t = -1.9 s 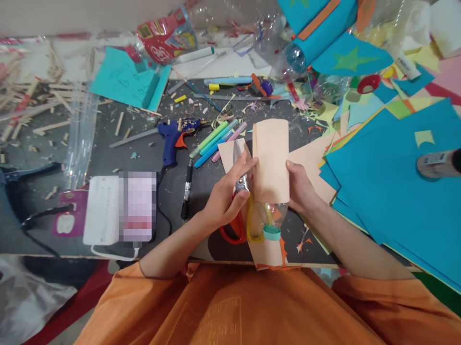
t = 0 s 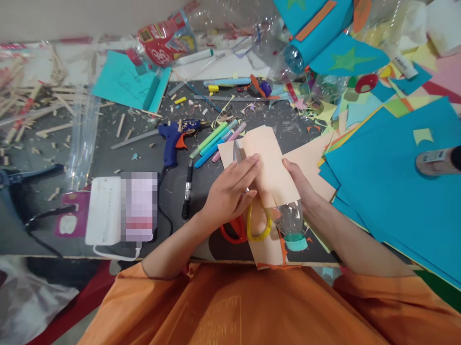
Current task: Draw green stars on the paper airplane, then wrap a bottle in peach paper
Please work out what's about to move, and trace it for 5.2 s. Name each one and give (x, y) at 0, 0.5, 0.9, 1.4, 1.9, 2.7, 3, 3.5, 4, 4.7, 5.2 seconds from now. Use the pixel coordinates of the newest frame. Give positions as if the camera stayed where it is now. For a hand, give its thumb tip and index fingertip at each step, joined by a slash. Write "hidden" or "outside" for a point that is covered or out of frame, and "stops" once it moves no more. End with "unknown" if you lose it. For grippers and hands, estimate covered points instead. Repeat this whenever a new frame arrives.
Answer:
plastic bottle wrapped in peach paper: (274, 175) (270, 182) (272, 175) (281, 165) (284, 161) (281, 162) (283, 162) (284, 161) (286, 160) (284, 161) (274, 174)
left hand: (253, 195)/(263, 163) (243, 183)/(245, 147) (254, 195)/(265, 165) (256, 203)/(278, 179) (256, 208)/(280, 188) (246, 201)/(264, 181) (247, 181)/(258, 175) (257, 196)/(283, 185) (256, 188)/(259, 190) (258, 201)/(272, 184) (245, 174)/(243, 172)
right hand: (276, 158)/(255, 169) (273, 164)/(258, 178) (279, 158)/(253, 163) (292, 148)/(260, 153) (300, 144)/(261, 156) (298, 144)/(263, 160) (299, 142)/(264, 160) (303, 140)/(265, 159) (305, 139)/(266, 157) (302, 142)/(262, 159) (287, 154)/(264, 157)

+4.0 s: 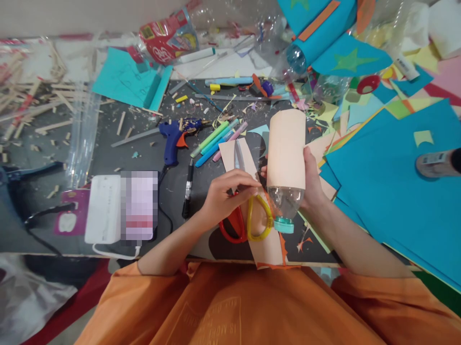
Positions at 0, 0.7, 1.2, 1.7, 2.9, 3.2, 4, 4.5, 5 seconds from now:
plastic bottle wrapped in peach paper: (287, 160) (285, 161) (274, 174) (269, 181) (287, 160) (285, 159) (242, 168) (238, 168) (225, 160)
left hand: (257, 188)/(260, 190) (259, 201)/(273, 184) (246, 173)/(244, 172) (238, 173)/(245, 145) (242, 168)/(231, 187) (248, 181)/(249, 164) (183, 138)/(202, 140) (242, 173)/(233, 147) (219, 153)/(226, 154)
right hand: (307, 139)/(267, 157) (304, 142)/(263, 159) (288, 154)/(265, 157) (273, 170)/(260, 163) (299, 149)/(276, 155) (280, 173)/(275, 162) (304, 163)/(270, 159) (260, 187)/(249, 173) (265, 160)/(262, 156)

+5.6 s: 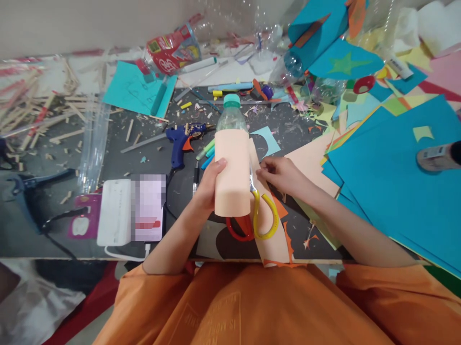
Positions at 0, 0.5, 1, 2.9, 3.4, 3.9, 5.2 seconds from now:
plastic bottle wrapped in peach paper: (232, 164) (235, 163) (238, 160) (269, 121) stops
peach paper strip: (264, 205) (317, 139) (335, 132) (281, 178) (266, 168) (264, 169) (250, 170)
left hand: (227, 155)/(235, 159) (229, 154)/(238, 154) (235, 151)/(233, 150) (253, 169)/(237, 180) (234, 158)/(228, 173) (234, 176)/(246, 159) (237, 170)/(227, 162)
right hand: (258, 171)/(268, 176) (325, 126)/(333, 130) (330, 124)/(339, 126) (278, 164)/(277, 163) (286, 161)/(292, 161) (274, 169)/(280, 173) (272, 171)/(278, 174)

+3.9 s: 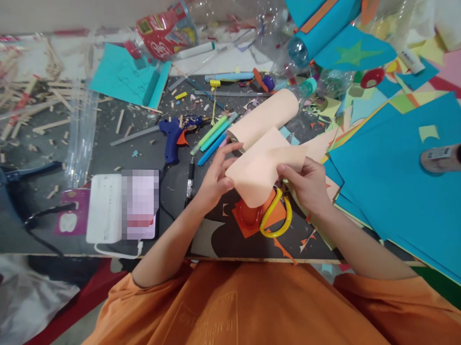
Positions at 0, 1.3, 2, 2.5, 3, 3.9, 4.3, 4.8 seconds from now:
peach paper strip: (262, 169) (246, 169) (247, 170) (248, 169) (246, 168) (246, 167) (246, 167) (267, 159)
left hand: (230, 175)/(244, 156) (234, 168)/(224, 158) (235, 167)/(225, 160) (237, 167)/(226, 162) (235, 166)/(222, 160) (234, 165)/(223, 160) (234, 164)/(224, 160) (237, 159)/(222, 162)
right hand: (273, 168)/(279, 172) (271, 169)/(277, 173) (271, 168)/(279, 172) (272, 165)/(281, 171) (275, 163)/(282, 169) (275, 164)/(281, 169) (275, 164)/(281, 169) (302, 147)/(307, 157)

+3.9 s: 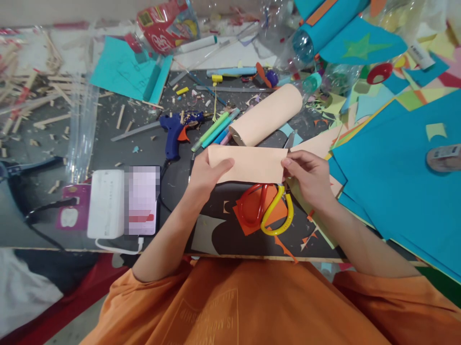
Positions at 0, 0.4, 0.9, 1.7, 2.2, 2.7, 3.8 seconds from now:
peach paper strip: (248, 164) (248, 164) (269, 156) (271, 153) (274, 154) (278, 151) (236, 112)
left hand: (235, 161)/(224, 157) (235, 161)/(225, 156) (238, 155)/(223, 158) (236, 155)/(234, 155) (239, 162)/(235, 143) (246, 174)/(242, 138) (221, 152)/(198, 119)
right hand: (277, 160)/(283, 166) (277, 161)/(283, 167) (305, 144)/(309, 154) (305, 142)/(310, 151) (310, 138)/(311, 149) (312, 134)/(314, 146) (272, 163)/(273, 127)

